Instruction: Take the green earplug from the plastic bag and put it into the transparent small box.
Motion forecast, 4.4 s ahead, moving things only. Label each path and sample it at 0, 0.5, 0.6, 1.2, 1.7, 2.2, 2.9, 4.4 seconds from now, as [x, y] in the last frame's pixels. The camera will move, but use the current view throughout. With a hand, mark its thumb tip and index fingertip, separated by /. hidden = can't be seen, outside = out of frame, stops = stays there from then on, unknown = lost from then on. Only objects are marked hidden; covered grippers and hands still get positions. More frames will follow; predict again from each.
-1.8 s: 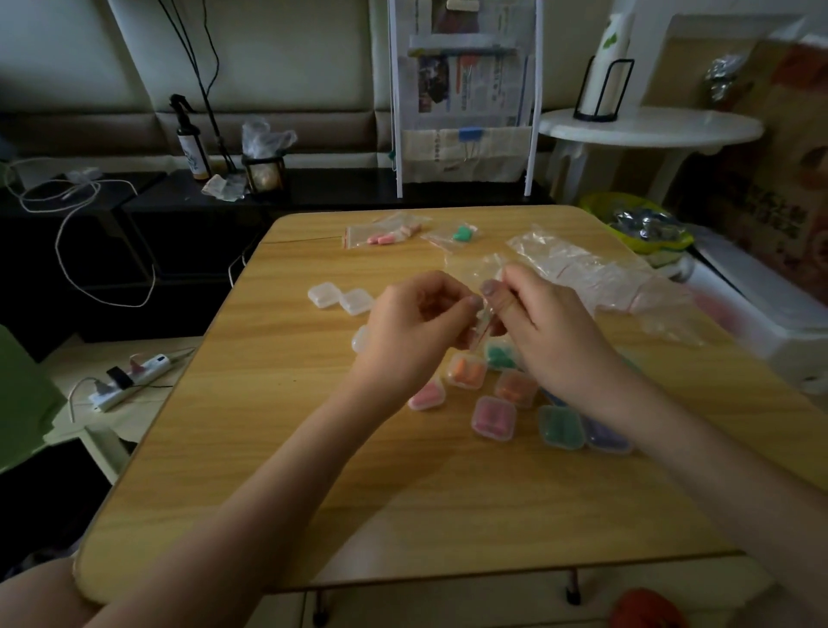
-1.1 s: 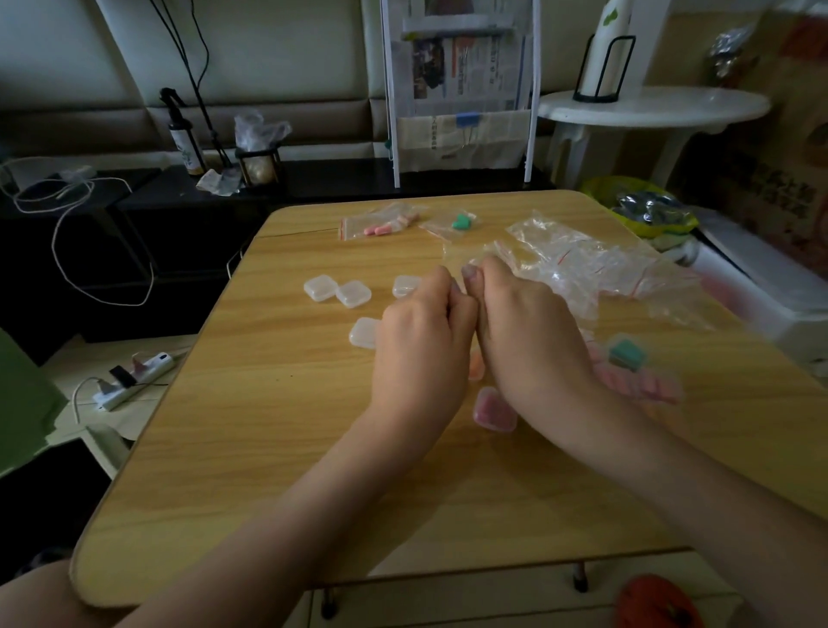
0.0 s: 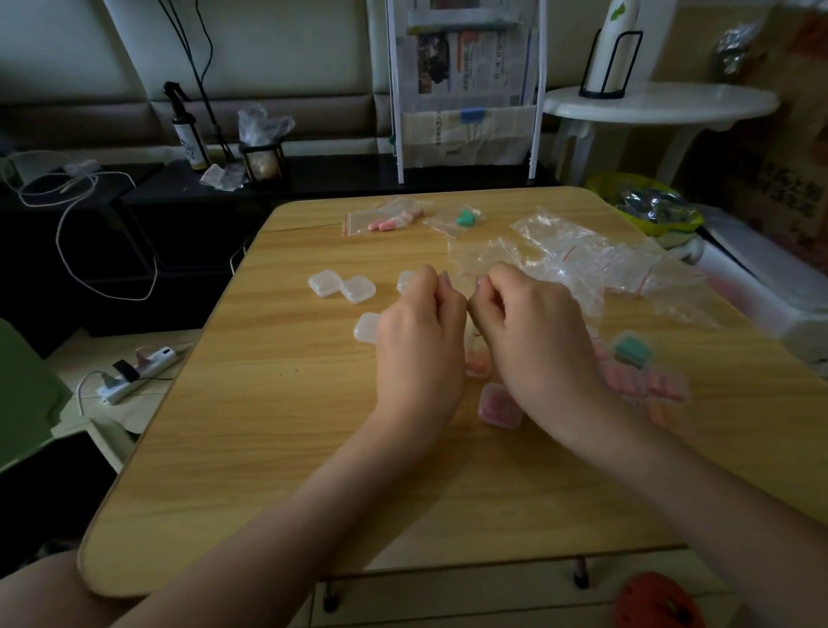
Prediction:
clear plastic zip bag: [466, 304] [478, 284] [438, 290] [490, 273] [487, 280] [477, 278] [438, 261] [563, 277]
green earplug: hidden hidden hidden [460, 282] [467, 290] [463, 296] [546, 288] hidden
green earplug: hidden hidden hidden [467, 277] [475, 288] [473, 295] [554, 301] hidden
small transparent box: [369, 328] [369, 328] [369, 328] [369, 328] [369, 328] [369, 328] [369, 328] [411, 313]
left hand: [444, 276]/[450, 318] [470, 270]/[460, 309] [488, 286]/[472, 312] [448, 269]/[435, 264] [448, 275]/[423, 276] [419, 280]/[396, 281] [379, 271]/[365, 270] [418, 329]/[406, 279]
right hand: [475, 277]/[486, 312] [480, 310]/[448, 313] [467, 310]/[442, 310] [472, 289]/[446, 246] [458, 304]/[455, 276] [458, 306]/[460, 286] [547, 295]/[519, 276] [538, 276]/[541, 295]

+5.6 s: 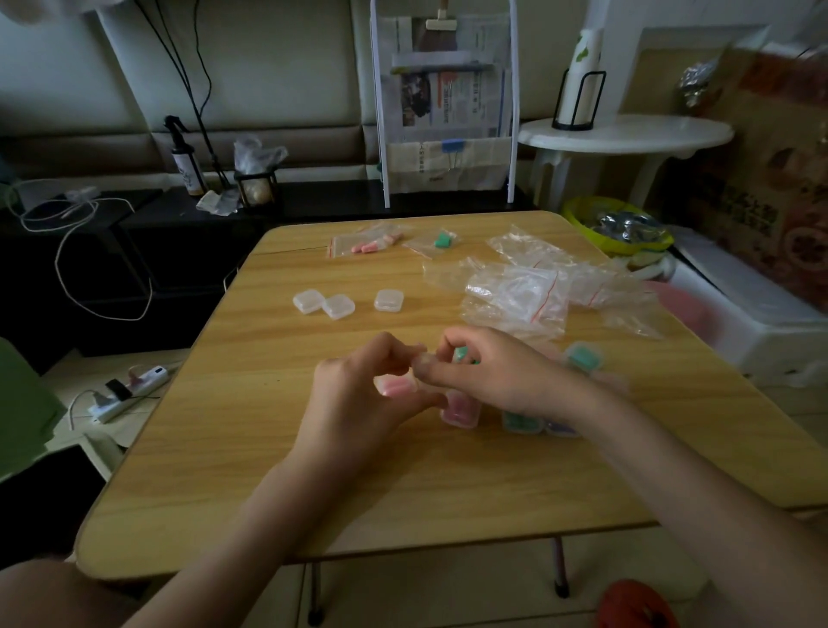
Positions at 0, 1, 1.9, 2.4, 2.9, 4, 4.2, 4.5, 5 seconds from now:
green earplug: [459, 354] [490, 340] [442, 336] [418, 339] [410, 355] [421, 357] [418, 355] [412, 348] [423, 355]
green earplug: [464, 351] [495, 336] [442, 323] [449, 339] [444, 334] [438, 353] [431, 350] [426, 343] [436, 350]
small transparent box: [417, 368] [402, 337] [389, 352] [410, 343] [406, 348] [427, 354] [424, 352] [419, 345] [429, 354]
left hand: [450, 399]/[416, 363] [401, 348]/[396, 316] [384, 330]/[402, 330] [408, 347]/[409, 314] [407, 342]/[410, 314] [421, 361]/[439, 329] [418, 357]/[435, 325] [404, 347]/[434, 326] [385, 336]/[394, 329]
right hand: [406, 360]/[433, 370] [422, 350]/[428, 341] [441, 319]/[395, 316] [412, 352]/[424, 337] [411, 339]/[401, 326] [424, 315]/[433, 340] [439, 302]/[423, 316] [429, 317]/[409, 313] [409, 361]/[410, 339]

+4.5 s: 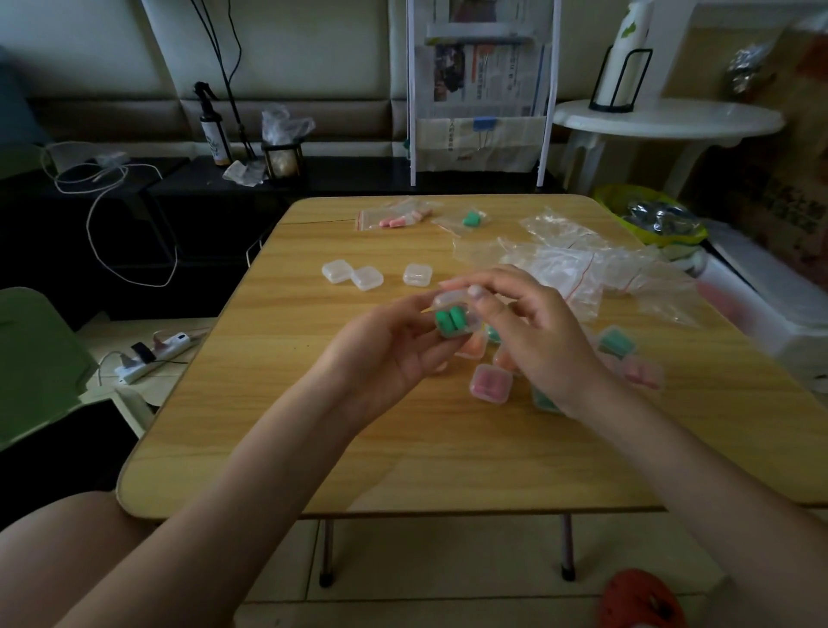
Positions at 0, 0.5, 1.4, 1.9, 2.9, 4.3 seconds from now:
green earplug: [444, 321] [455, 328] [445, 377] stops
green earplug: [458, 317] [468, 325] [457, 374] stops
small transparent box: [452, 319] [462, 327] [451, 375] stops
clear plastic zip bag: [468, 219] [468, 219] [465, 216] [463, 215] [431, 302] [427, 277]
left hand: [439, 317]/[469, 299] [419, 306]/[428, 301] [409, 282]/[420, 243] [417, 279]/[431, 255] [426, 289]/[435, 294] [420, 276]/[426, 328]
right hand: [467, 288]/[446, 284] [445, 331]/[444, 310] [445, 233]/[436, 222] [429, 234]/[438, 241] [426, 307]/[438, 304] [431, 272]/[411, 302]

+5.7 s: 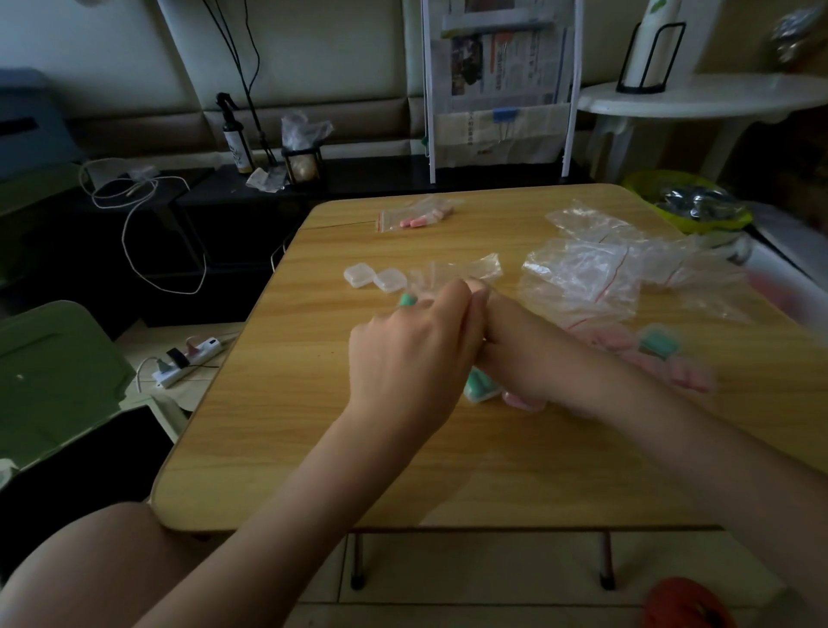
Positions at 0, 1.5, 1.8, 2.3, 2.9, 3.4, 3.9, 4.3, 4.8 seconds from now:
clear plastic zip bag: [433, 295] [464, 293] [454, 292] [458, 283] [431, 296] [430, 290] [443, 288] [536, 285] [569, 276]
green earplug: [408, 300] [440, 301] [437, 302] [449, 295] [452, 288] [416, 321] [406, 325] hidden hidden
green earplug: hidden [440, 288] [443, 293] [458, 289] [461, 286] [413, 329] [412, 334] hidden hidden
small transparent box: hidden [424, 332] [424, 332] [424, 332] [424, 332] [423, 330] [422, 329] [422, 328] [445, 304]
left hand: [471, 287]/[448, 325] [428, 305]/[417, 295] [416, 287]/[408, 280] [404, 286]/[405, 279] [390, 302]/[399, 285] [424, 283]/[454, 286] [422, 282]/[430, 293] [429, 331]/[408, 287] [452, 323]/[434, 273]
right hand: [447, 331]/[428, 314] [438, 319]/[427, 266] [437, 299]/[434, 288] [443, 296]/[449, 288] [454, 296]/[462, 283] [436, 319]/[419, 294] [466, 298]/[450, 289] [550, 272]/[534, 269] [452, 298]/[449, 265]

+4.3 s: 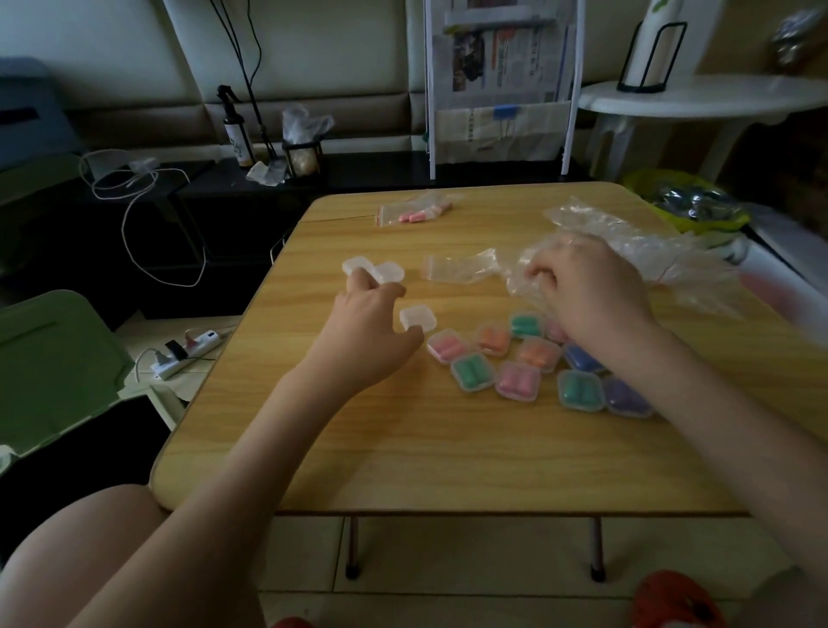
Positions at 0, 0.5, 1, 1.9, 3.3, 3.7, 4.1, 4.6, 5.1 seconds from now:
clear plastic zip bag: [530, 278] [560, 270] stops
green earplug: hidden hidden hidden hidden [413, 317] [456, 261] [436, 304] [442, 291] [406, 294]
green earplug: hidden hidden hidden hidden [408, 334] [412, 332] [417, 331] [425, 323] [433, 317]
small transparent box: [418, 319] [440, 295] [453, 283] [473, 278] [399, 267] [439, 280] [437, 295] [444, 285] [414, 288]
left hand: [425, 322]/[405, 279] [448, 314]/[431, 265] [465, 299]/[440, 259] [464, 294]/[450, 252] [422, 287]/[440, 289] [458, 297]/[461, 306] [427, 271]/[454, 313] [457, 302]/[457, 317] [421, 281]/[468, 285]
right hand: [545, 266]/[530, 263] [448, 289]/[445, 258] [459, 269]/[442, 299] [494, 252]/[469, 292] [425, 320]/[417, 308] [459, 271]/[455, 257] [446, 300]/[429, 286] [453, 294]/[445, 280] [442, 323]/[438, 300]

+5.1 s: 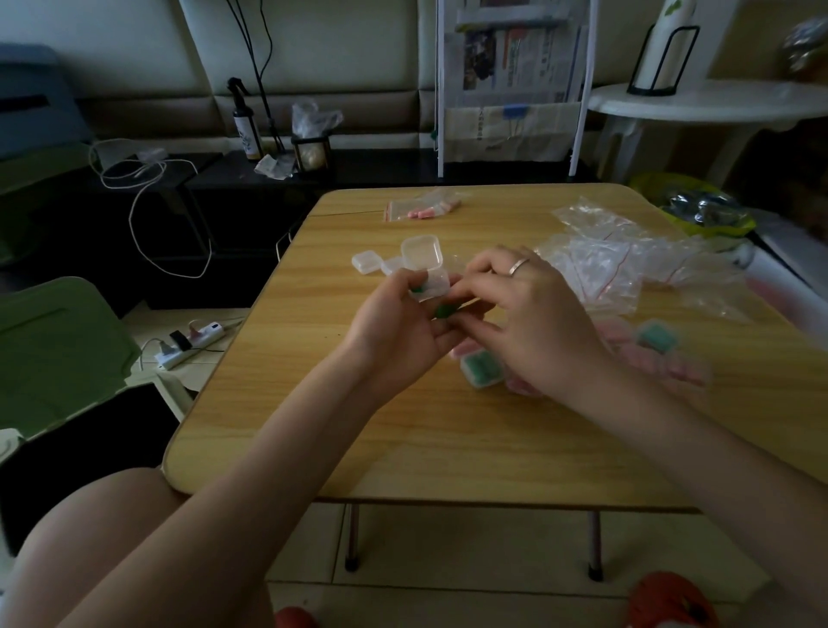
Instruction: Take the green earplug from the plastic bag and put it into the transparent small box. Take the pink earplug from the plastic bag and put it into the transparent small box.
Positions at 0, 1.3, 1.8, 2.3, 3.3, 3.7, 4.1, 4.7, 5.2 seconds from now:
green earplug: [418, 287] [446, 299] [448, 300] [439, 305] [436, 313] [444, 311] [410, 331] [417, 345] [417, 345]
green earplug: [444, 311] [462, 291] [456, 294] [447, 310] [444, 311] [453, 310] [417, 330] [423, 340] [423, 340]
small transparent box: [428, 281] [450, 297] [450, 297] [445, 305] [441, 311] [449, 311] [412, 330] [420, 343] [420, 343]
empty clear zip bag: [476, 258] [476, 258] [476, 258] [476, 258] [476, 258] [476, 258] [476, 258] [439, 247] [488, 272]
left hand: [434, 275]/[480, 280] [446, 285]/[478, 289] [449, 291]/[476, 293] [447, 297]/[488, 299] [441, 296]/[479, 299] [450, 290]/[474, 293] [420, 305]/[424, 305] [405, 286]/[404, 290] [412, 284]/[406, 246]
right hand: [453, 317]/[450, 295] [473, 298]/[455, 284] [466, 300]/[454, 274] [464, 308]/[444, 295] [447, 324]/[436, 289] [454, 320]/[450, 299] [479, 293]/[466, 282] [438, 275]/[439, 284] [480, 261]/[486, 256]

